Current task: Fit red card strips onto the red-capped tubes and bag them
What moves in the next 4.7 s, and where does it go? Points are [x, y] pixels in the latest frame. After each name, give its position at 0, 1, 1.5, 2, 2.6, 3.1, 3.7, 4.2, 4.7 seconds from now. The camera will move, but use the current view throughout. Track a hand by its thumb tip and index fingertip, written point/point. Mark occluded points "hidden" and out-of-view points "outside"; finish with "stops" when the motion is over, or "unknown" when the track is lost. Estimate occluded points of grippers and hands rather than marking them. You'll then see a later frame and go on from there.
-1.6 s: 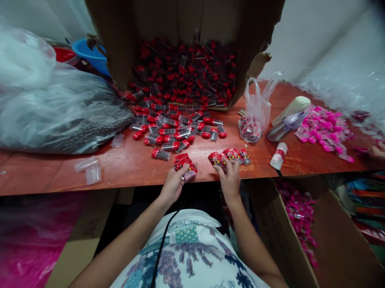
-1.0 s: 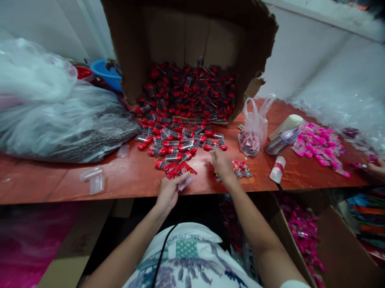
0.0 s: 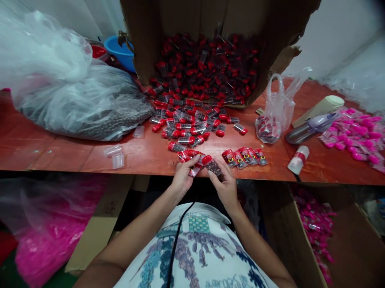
red-capped tube: [211, 165] [214, 167] [215, 169] [217, 171] [216, 171] [217, 171] [219, 171] stops
left hand: [201, 156]/[198, 155] [209, 163]/[203, 159] [209, 164]/[201, 160] [209, 164]/[202, 161] [209, 165]/[201, 159] [210, 163]/[203, 161] [214, 168]/[206, 153] stops
right hand: [212, 173]/[213, 159] [218, 177]/[215, 162] [218, 178]/[216, 163] [218, 180]/[217, 165] [218, 180]/[216, 166] [218, 180]/[217, 166] [218, 178]/[218, 165] [218, 179]/[217, 168] [220, 179]/[220, 168]

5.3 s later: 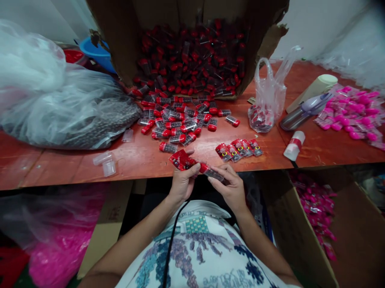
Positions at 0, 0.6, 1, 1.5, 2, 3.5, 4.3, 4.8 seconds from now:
stack of red card sleeves: [182, 161] [184, 159] [184, 157] [187, 158] [188, 156] [184, 158] [195, 161] [204, 155]
bunch of sleeved red-capped tubes: [245, 148] [245, 148] [245, 148] [245, 148] [245, 148] [245, 148] [245, 148] [237, 149]
red-capped tube: [211, 172] [212, 169] [212, 169] [213, 168] [211, 168] [204, 172] [207, 165] [253, 146]
left hand: [201, 165]/[192, 151] [202, 166]/[195, 151] [200, 161]/[196, 154] [206, 166]/[201, 155] [206, 166]/[202, 156] [202, 166]/[194, 164] [209, 170]/[206, 165] [215, 162]/[211, 155]
right hand: [211, 179]/[210, 167] [212, 176]/[211, 166] [213, 176]/[212, 165] [213, 174]/[213, 163] [211, 175]/[212, 163] [203, 179]/[204, 170] [209, 174]/[210, 162] [239, 153]/[248, 140]

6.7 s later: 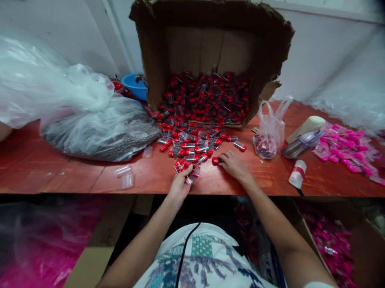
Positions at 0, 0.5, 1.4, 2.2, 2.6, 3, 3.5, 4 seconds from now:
stack of red card sleeves: [184, 167] [192, 170] [199, 168] [200, 168] [199, 169] [205, 175] [196, 174] [177, 168]
red-capped tube: [219, 161] [214, 177] [215, 178] [217, 179] [216, 178] [217, 177] [245, 174] [245, 174]
red-capped tube: [183, 165] [183, 165] [183, 165] [183, 165] [183, 165] [183, 165] [183, 165] [188, 160]
left hand: [193, 166]/[191, 163] [202, 167]/[200, 166] [213, 175]/[207, 172] [214, 177]/[209, 173] [214, 178]/[209, 174] [217, 181]/[214, 177] [206, 177]/[203, 175] [188, 167]/[184, 166]
right hand: [221, 163]/[218, 158] [218, 179]/[213, 175] [219, 181]/[217, 177] [217, 186]/[218, 176] [216, 187]/[220, 171] [219, 184]/[219, 175] [211, 181]/[210, 171] [195, 165]/[198, 157]

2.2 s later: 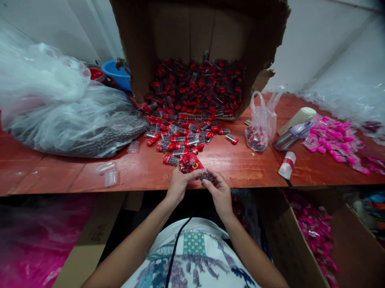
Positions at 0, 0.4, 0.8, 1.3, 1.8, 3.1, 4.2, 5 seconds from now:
stack of red card sleeves: [188, 163] [187, 165] [193, 170] [184, 169] [163, 163] [175, 166] [188, 166] [182, 167]
red-capped tube: [205, 174] [204, 173] [205, 172] [234, 168] stops
red-capped tube: [171, 160] [171, 160] [171, 160] [171, 160] [177, 154] [198, 173] [202, 176] [224, 166]
left hand: [202, 172]/[197, 168] [202, 173]/[198, 169] [205, 176]/[203, 172] [194, 172]/[192, 170] [175, 162]/[172, 161] [186, 164]/[182, 163] [201, 177]/[197, 169] [192, 170]/[192, 168]
right hand: [206, 181]/[207, 170] [205, 182]/[209, 166] [208, 179]/[208, 170] [200, 176]/[199, 166] [184, 160]/[187, 152] [200, 181]/[200, 169] [201, 181]/[206, 167] [222, 171]/[226, 164]

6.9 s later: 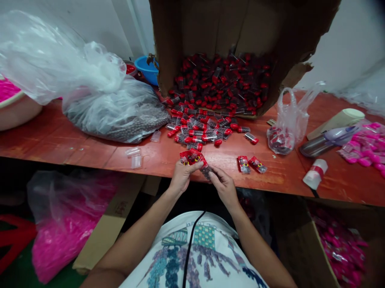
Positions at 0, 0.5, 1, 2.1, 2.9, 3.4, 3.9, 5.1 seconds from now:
stack of red card sleeves: [189, 157] [192, 157] [196, 160] [197, 166] [185, 159] [195, 160] stops
red-capped tube: [206, 169] [209, 169] [208, 170] [234, 164] stops
red-capped tube: [194, 146] [194, 146] [194, 146] [194, 146] [203, 163] [214, 167] stops
left hand: [203, 164]/[199, 159] [207, 166]/[203, 160] [210, 169]/[207, 165] [202, 164]/[206, 162] [185, 160]/[184, 157] [197, 161]/[195, 159] [199, 158]/[197, 157] [208, 166]/[206, 159]
right hand: [211, 175]/[208, 165] [215, 174]/[211, 165] [215, 175]/[214, 169] [210, 171]/[208, 160] [200, 168]/[202, 160] [214, 175]/[210, 164] [211, 181]/[211, 165] [214, 178]/[212, 166]

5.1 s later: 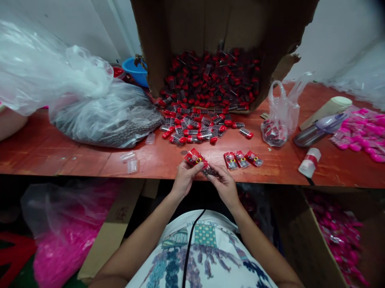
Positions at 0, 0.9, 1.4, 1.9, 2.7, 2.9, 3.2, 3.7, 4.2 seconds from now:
stack of red card sleeves: [192, 158] [199, 159] [202, 157] [205, 158] [203, 156] [199, 158] [199, 160] [201, 161] [205, 164]
left hand: [203, 164]/[202, 158] [208, 168]/[205, 162] [209, 166]/[208, 163] [212, 168]/[209, 163] [206, 162]/[202, 159] [202, 161]/[200, 162] [203, 162]/[203, 163] [211, 170]/[207, 162] [213, 170]/[210, 165]
right hand: [210, 176]/[208, 164] [214, 174]/[218, 166] [215, 173]/[219, 166] [218, 174]/[220, 168] [209, 177]/[210, 164] [209, 177]/[208, 165] [212, 177]/[211, 164] [216, 174]/[217, 170] [213, 177]/[215, 163]

